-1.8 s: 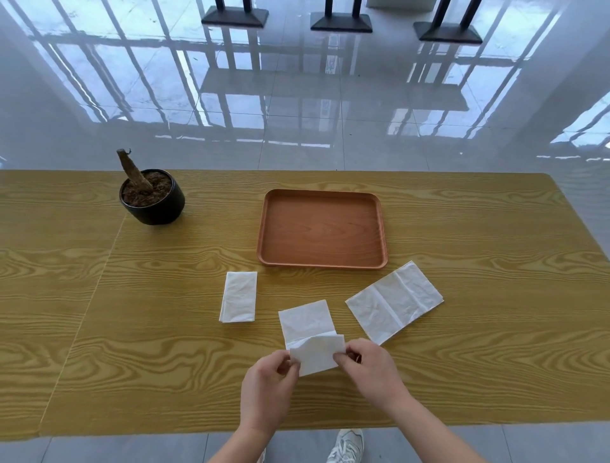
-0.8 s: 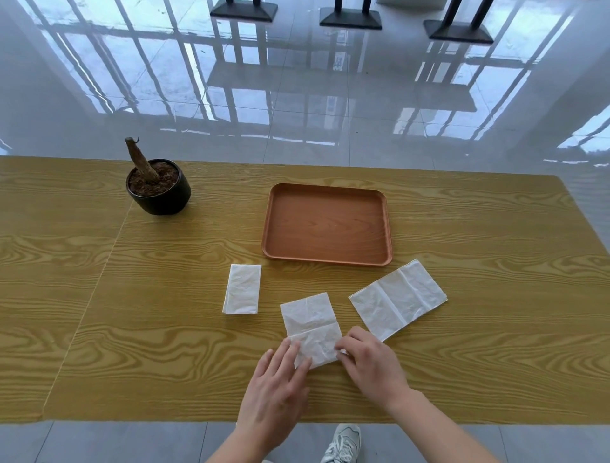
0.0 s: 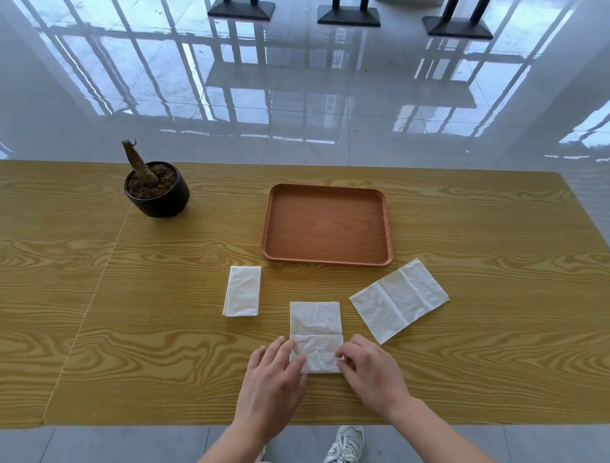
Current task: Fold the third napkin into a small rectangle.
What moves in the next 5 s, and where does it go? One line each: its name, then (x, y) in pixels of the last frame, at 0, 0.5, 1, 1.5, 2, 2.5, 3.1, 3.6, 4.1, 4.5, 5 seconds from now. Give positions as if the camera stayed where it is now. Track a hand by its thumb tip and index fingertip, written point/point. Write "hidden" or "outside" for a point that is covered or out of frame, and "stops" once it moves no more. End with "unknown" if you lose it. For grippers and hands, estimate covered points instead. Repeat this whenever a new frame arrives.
white paper napkin: (316, 336) (317, 337) (318, 338) (319, 342) (319, 350) (318, 351) (320, 357) stops
left hand: (301, 374)/(300, 363) (304, 310)/(294, 298) (299, 312)/(297, 293) (302, 317)/(301, 317) (301, 333)/(303, 344) (297, 354)/(297, 351) (300, 364)/(300, 365) (313, 391)/(308, 352) (305, 404)/(306, 368) (295, 398)/(304, 373) (284, 381)/(282, 352)
right hand: (338, 357)/(337, 353) (334, 305)/(336, 298) (333, 308)/(335, 308) (333, 318)/(329, 308) (340, 345)/(332, 339) (344, 355)/(345, 345) (352, 358)/(343, 350) (340, 359)/(340, 357) (338, 345)/(335, 326) (334, 346)/(337, 343) (348, 352)/(346, 352)

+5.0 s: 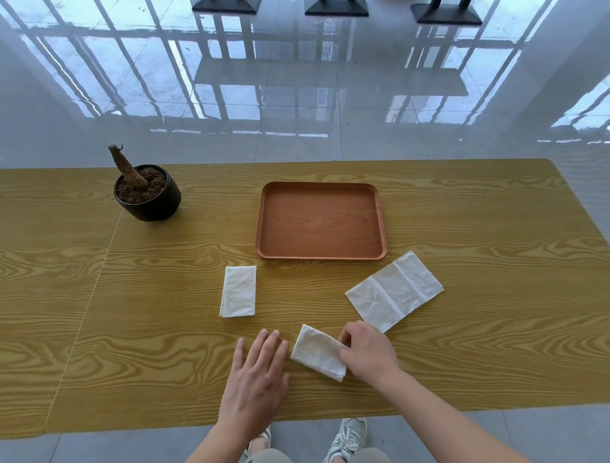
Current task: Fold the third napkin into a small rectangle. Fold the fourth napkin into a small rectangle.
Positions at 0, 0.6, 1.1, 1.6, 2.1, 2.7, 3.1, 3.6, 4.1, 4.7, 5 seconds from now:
white paper napkin: (319, 352) (319, 317) (289, 308) (246, 294) (238, 289) stops
white paper napkin: (395, 291) (395, 291) (395, 291) (395, 291) (395, 291) (395, 291) (395, 291) (395, 291) (393, 292) (352, 310) (342, 315)
left hand: (283, 378)/(281, 350) (316, 332)/(305, 333) (286, 332)/(287, 336) (235, 309)/(235, 312) (229, 299)/(227, 299) (227, 303)/(218, 294) (220, 307)/(221, 297) (243, 302)/(241, 283) (328, 318)/(327, 294) (330, 337)/(329, 314) (317, 332)/(318, 312)
right hand: (345, 347)/(343, 346) (333, 332)/(341, 335) (301, 327)/(309, 332) (254, 308)/(262, 314) (250, 300)/(253, 306) (249, 299)/(257, 296) (251, 298)/(253, 296) (283, 295)/(282, 291) (388, 315)/(380, 301) (345, 333)/(337, 317) (376, 336)/(366, 317)

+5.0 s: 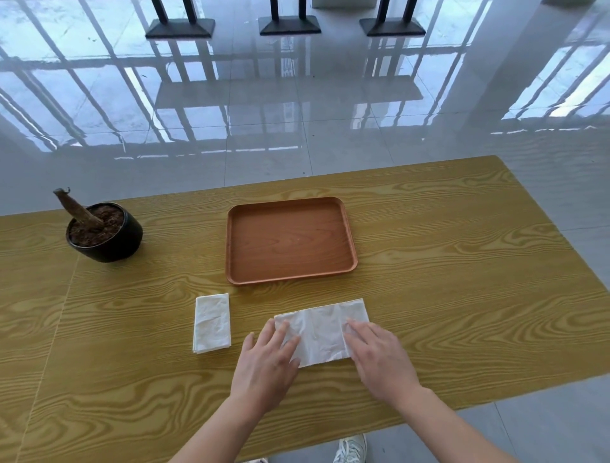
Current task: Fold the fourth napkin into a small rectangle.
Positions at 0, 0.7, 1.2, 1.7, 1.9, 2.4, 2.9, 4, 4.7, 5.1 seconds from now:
white paper napkin: (321, 332) (318, 350) (345, 299) (325, 334) (325, 334) (323, 346) stops
left hand: (297, 355)/(296, 333) (302, 380)/(304, 355) (281, 376)/(275, 352) (289, 383)/(284, 347) (309, 400)/(311, 361) (299, 406)/(308, 376) (302, 403)/(308, 380) (307, 327)/(295, 303) (303, 324)/(301, 309) (303, 313)/(308, 314)
right hand: (356, 350)/(344, 332) (357, 352)/(360, 340) (366, 315)/(365, 316) (330, 380)/(314, 373) (357, 379)/(337, 362) (367, 387)/(342, 367) (356, 384)/(345, 379) (339, 316)/(342, 300) (343, 317)/(333, 302) (339, 318)/(337, 315)

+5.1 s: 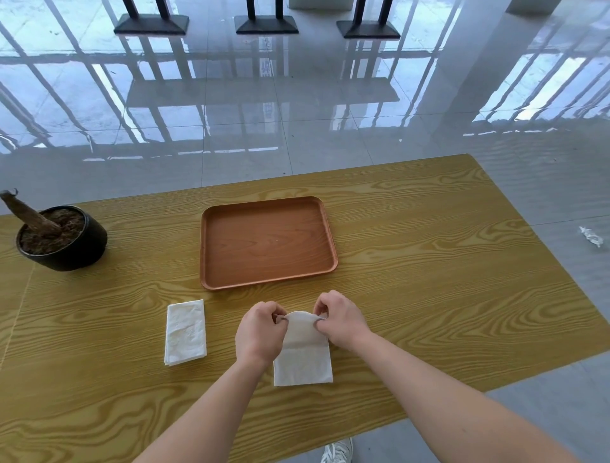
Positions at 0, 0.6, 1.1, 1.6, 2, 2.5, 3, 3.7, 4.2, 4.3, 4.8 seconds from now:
white paper napkin: (303, 349) (302, 362) (300, 364) (295, 374) (295, 377) (302, 382) (291, 380) (288, 371) (258, 357) (249, 353) (184, 326)
left hand: (282, 317)/(287, 318) (278, 356)/(284, 353) (280, 386)/(279, 375) (262, 381)/(261, 381) (286, 394)/(281, 363) (310, 402)/(292, 349) (277, 411)/(280, 405) (286, 399)/(283, 399) (249, 387)/(252, 385) (235, 381)/(237, 380) (167, 344)/(166, 348)
right hand: (319, 321)/(317, 317) (322, 352)/(317, 350) (320, 355)/(315, 344) (313, 373)/(321, 369) (312, 377)/(315, 369) (313, 376)/(317, 372) (315, 387)/(318, 387) (310, 377)/(310, 380) (280, 366)/(283, 369) (267, 362)/(270, 365) (202, 342)/(205, 348)

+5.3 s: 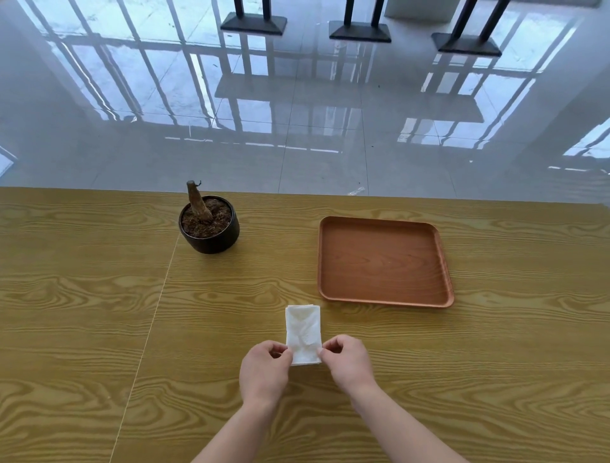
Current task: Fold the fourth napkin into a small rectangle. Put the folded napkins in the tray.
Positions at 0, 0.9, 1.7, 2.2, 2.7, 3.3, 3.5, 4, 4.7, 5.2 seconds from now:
white paper napkin: (304, 334) (304, 333) (302, 339) (309, 345) (311, 345) (317, 332) (319, 328) (336, 302) (354, 238) (352, 231)
stack of folded white napkins: hidden hidden (302, 341) (309, 346) (311, 347) (317, 333) (319, 329) (336, 304) (354, 240) (352, 232)
left hand: (291, 349)/(291, 352) (289, 335)/(279, 326) (301, 364)/(305, 376) (303, 358)/(293, 358) (300, 348)/(296, 355) (301, 338)/(300, 332) (303, 331)/(301, 325) (318, 311)/(317, 300) (337, 242)/(331, 238) (335, 233)/(333, 233)
right hand: (319, 348)/(321, 352) (316, 340)/(321, 333) (315, 316)/(317, 313) (332, 336)/(335, 337) (331, 331)/(336, 336) (331, 335)/(335, 333) (337, 338)/(335, 341) (356, 312)/(355, 317) (370, 243)/(373, 249) (367, 235)/(371, 240)

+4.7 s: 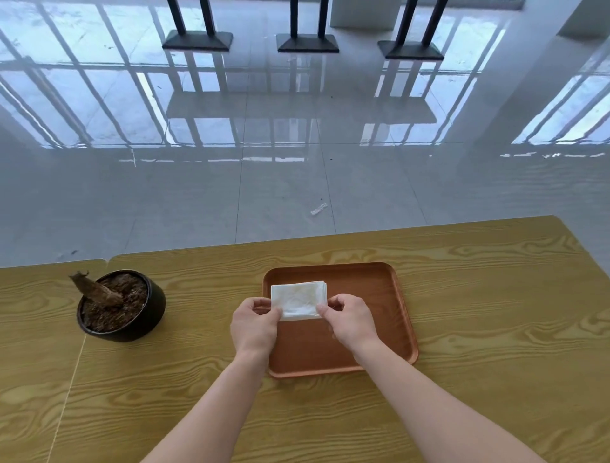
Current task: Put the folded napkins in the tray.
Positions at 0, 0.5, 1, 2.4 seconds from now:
white paper napkin: (299, 300) (299, 286) (294, 285) (293, 287)
stack of folded white napkins: (299, 302) (299, 288) (294, 287) (293, 289)
left hand: (280, 307)/(273, 303) (280, 291)/(277, 293) (281, 294)/(273, 288) (276, 308)/(268, 291)
right hand: (318, 304)/(323, 309) (316, 288)/(322, 294) (311, 286)/(317, 290) (310, 304)/(319, 291)

